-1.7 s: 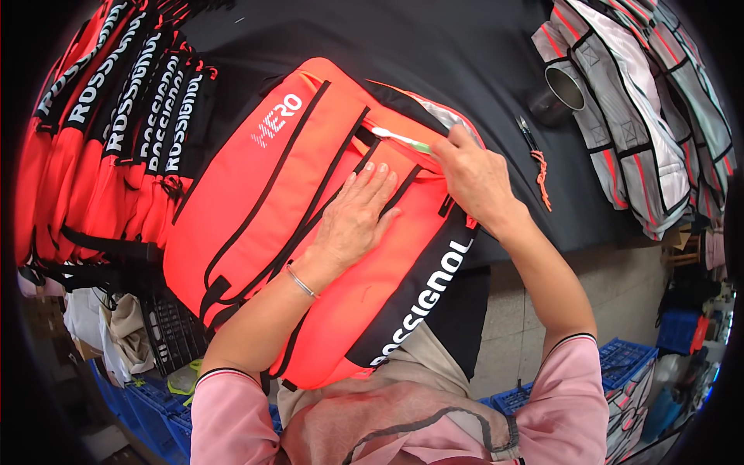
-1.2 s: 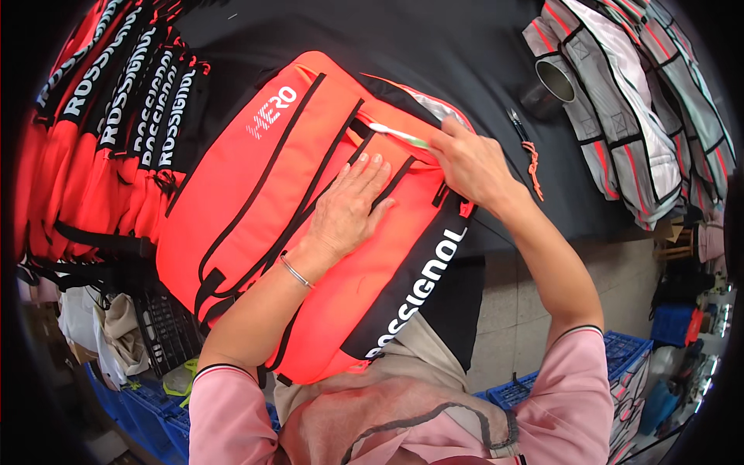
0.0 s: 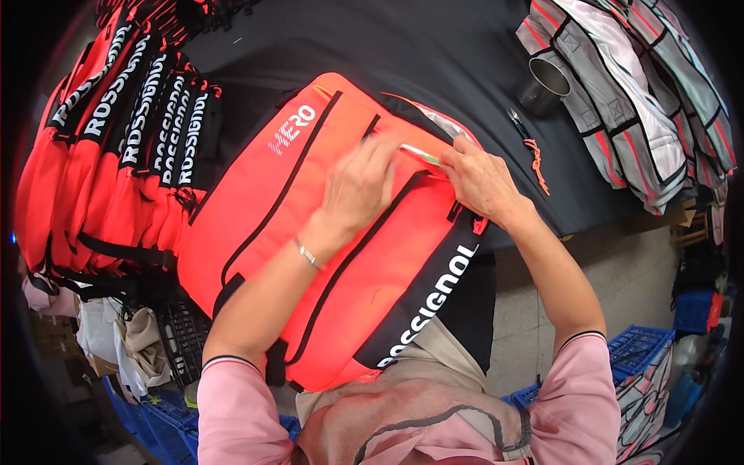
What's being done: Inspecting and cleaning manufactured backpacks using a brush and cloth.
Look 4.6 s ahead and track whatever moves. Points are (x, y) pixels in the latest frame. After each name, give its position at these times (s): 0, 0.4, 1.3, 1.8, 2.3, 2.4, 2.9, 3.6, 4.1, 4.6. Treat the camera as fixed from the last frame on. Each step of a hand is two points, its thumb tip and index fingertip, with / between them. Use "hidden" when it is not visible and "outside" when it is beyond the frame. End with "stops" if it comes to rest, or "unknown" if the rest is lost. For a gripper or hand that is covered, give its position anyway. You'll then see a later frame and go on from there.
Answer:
red Rossignol backpack: (331, 227) (330, 225) (327, 219) (328, 221) (331, 224) (338, 227) (340, 229) (340, 228) (340, 227) (347, 230)
white and green toothbrush: (428, 158) (427, 158) (356, 111) (369, 118) (391, 131) (403, 138) (459, 172) (347, 117) (487, 183) (584, 160)
left hand: (399, 166)/(402, 141) (343, 173)/(342, 141) (349, 178)/(347, 149) (349, 176)/(347, 148) (361, 197)/(357, 163) (362, 216)/(353, 188) (354, 230)/(344, 212) unknown
right hand: (448, 167)/(453, 164) (450, 170)/(454, 166) (387, 123)/(386, 116) (405, 127)/(404, 122) (426, 137)/(428, 133) (436, 146)/(439, 142) (499, 187)/(500, 180) (380, 126)/(381, 121) (523, 195)/(526, 191) (592, 181)/(596, 178)

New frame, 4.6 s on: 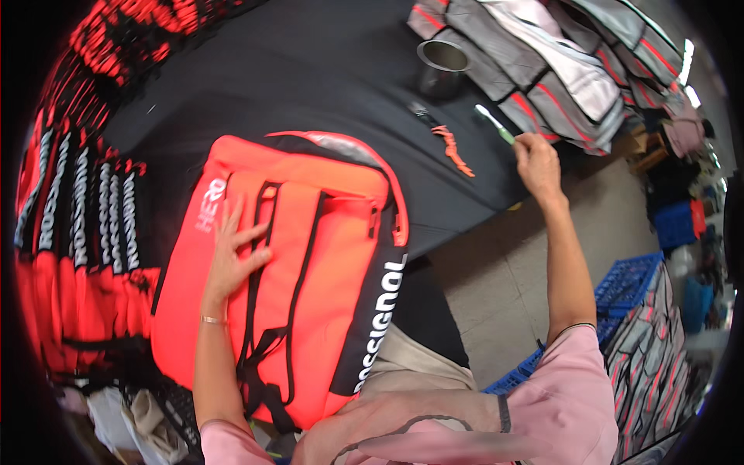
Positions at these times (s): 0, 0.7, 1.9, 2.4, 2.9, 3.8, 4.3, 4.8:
red Rossignol backpack: (282, 273) (281, 281) (214, 243) (271, 266) (268, 266) (257, 254) (76, 60) hidden
white and green toothbrush: (500, 128) (485, 125) stops
left hand: (264, 252)/(258, 227) (193, 223)/(180, 224) unknown
right hand: (515, 146)/(518, 141) (397, 288)/(398, 309) (562, 82)/(488, 82) (372, 214)/(383, 176) (359, 236)/(358, 209) (389, 200)/(378, 186) unknown

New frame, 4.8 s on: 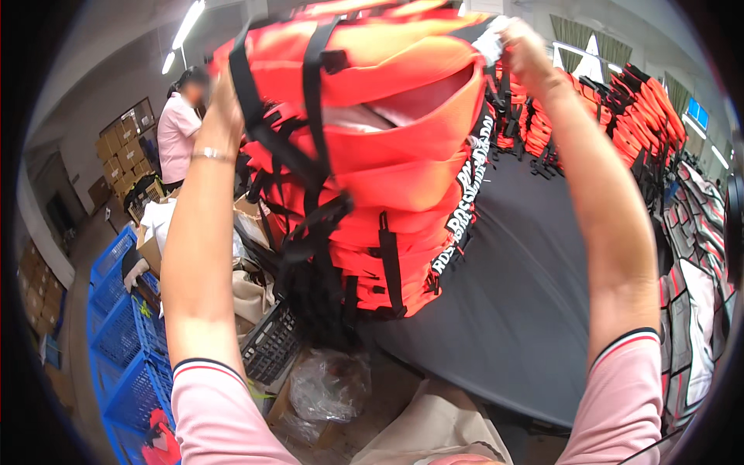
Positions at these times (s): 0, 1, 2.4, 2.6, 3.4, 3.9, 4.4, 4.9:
red Rossignol backpack: (355, 87) (372, 120) (468, 96) stops
pink inside-out backpack: (695, 325) (695, 325) (695, 325) (699, 347) hidden hidden (577, 366) (544, 380)
left hand: (274, 40)/(291, 39) (261, 99)/(283, 97) unknown
right hand: (526, 30)/(522, 30) (469, 92)/(465, 80) (659, 376)/(667, 368) unknown

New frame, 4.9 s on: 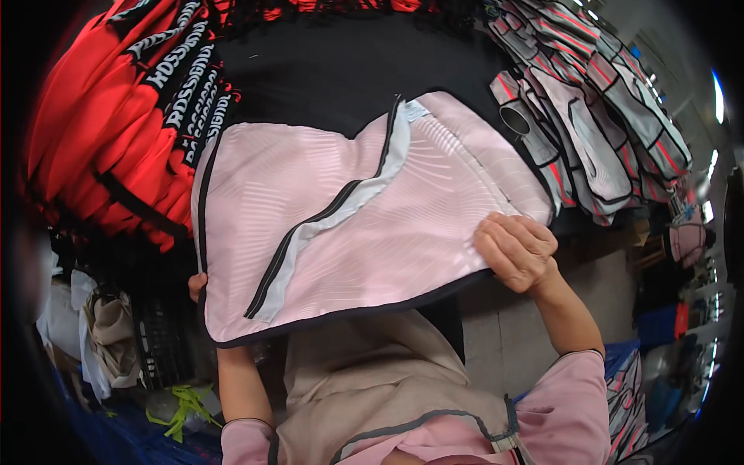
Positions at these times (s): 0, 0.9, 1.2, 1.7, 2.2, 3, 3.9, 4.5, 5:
pink inside-out backpack: (366, 215) (368, 167) (353, 144) (339, 151) (337, 167) (337, 168) (342, 182) (346, 190) (354, 209)
left hand: (201, 276)/(227, 243) (333, 205)/(302, 176) (263, 144)/(252, 133) (342, 247)/(337, 231) (347, 254)/(357, 246) (319, 271)/(326, 292) (225, 205)/(250, 210) (237, 249)/(240, 238) (257, 257)/(275, 244)
right hand: (487, 232)/(485, 233) (426, 198)/(420, 184) (423, 225)/(422, 201) (344, 195)/(354, 193) (346, 246)/(376, 220) (423, 95)/(441, 112) (425, 281)/(424, 273) (493, 166)/(495, 166) (501, 168)/(500, 168)

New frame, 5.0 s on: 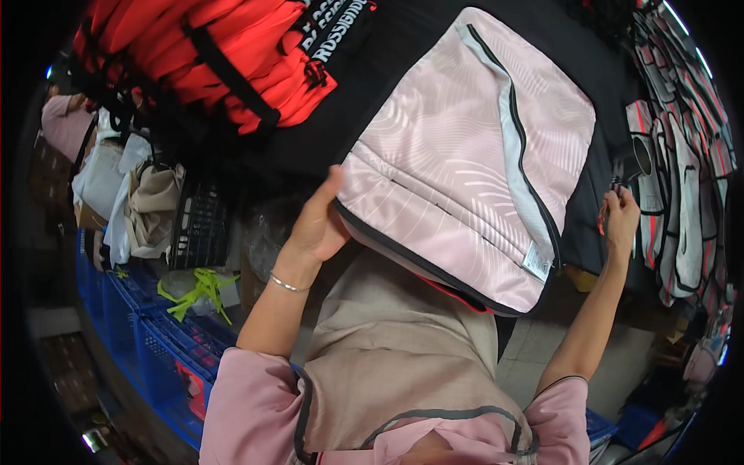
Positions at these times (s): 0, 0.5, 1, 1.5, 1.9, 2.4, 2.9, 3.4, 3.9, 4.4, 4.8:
pink inside-out backpack: (467, 163) (469, 159) (466, 163) (469, 169) (468, 170) (470, 171) (468, 175) (467, 181) (466, 181) (463, 182) (459, 182)
thread snips with orange cord: (615, 188) (459, 175) (452, 206) (425, 204) (427, 206) (461, 176) (467, 204) (456, 231) (454, 227) (463, 236) (477, 212)
left hand: (347, 171)/(370, 165) (351, 164)/(386, 160) (397, 218)/(397, 175) (400, 221)/(405, 180) (401, 222)/(405, 181) (382, 236)/(397, 202) (432, 245)/(433, 223) (427, 245)/(438, 226) (425, 244)/(435, 225) (417, 233)/(442, 227) (454, 257)/(457, 248)
right hand: (613, 192)/(611, 191) (469, 186)/(468, 166) (454, 212)/(462, 197) (445, 215)/(451, 199) (445, 215)/(453, 203) (466, 184)/(470, 179) (470, 210)/(474, 201) (468, 240)/(475, 227) (468, 235)/(475, 226) (474, 244)/(484, 234) (480, 220)/(481, 211)

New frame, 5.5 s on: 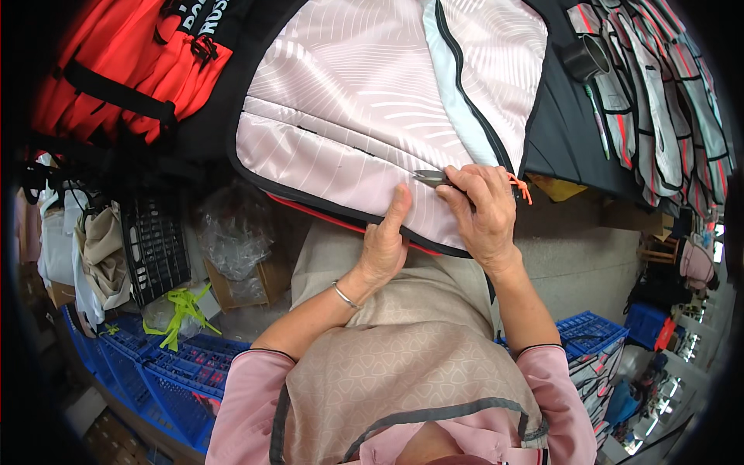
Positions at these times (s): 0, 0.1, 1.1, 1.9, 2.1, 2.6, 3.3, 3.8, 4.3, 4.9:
pink inside-out backpack: (389, 114) (389, 115) (388, 112) (384, 120) (383, 122) (386, 112) (406, 72) (383, 75) (367, 83) (369, 95)
white and green toothbrush: (598, 120) (598, 120) (598, 120) (598, 120) (598, 120) (598, 120) (598, 120) (605, 104) (586, 58) (604, 59)
thread snips with orange cord: (434, 178) (433, 178) (454, 152) (465, 198) (465, 199) (463, 194) (578, 114) (571, 122) stops
left hand: (397, 187)/(415, 179) (398, 187)/(415, 179) (433, 212)/(435, 199) (423, 206)/(443, 202) (422, 206)/(443, 203) (423, 203)/(441, 198) (387, 205)/(390, 190) (356, 216)/(360, 197) (338, 225)/(341, 212) (326, 239)/(333, 224)
right hand: (443, 190)/(452, 170) (441, 190)/(451, 172) (454, 167)/(460, 154) (468, 209)/(481, 195) (470, 210)/(481, 196) (469, 202)/(480, 192) (573, 116)/(574, 114) (604, 128)/(608, 127) (597, 62)/(597, 63) (614, 70)/(617, 69)

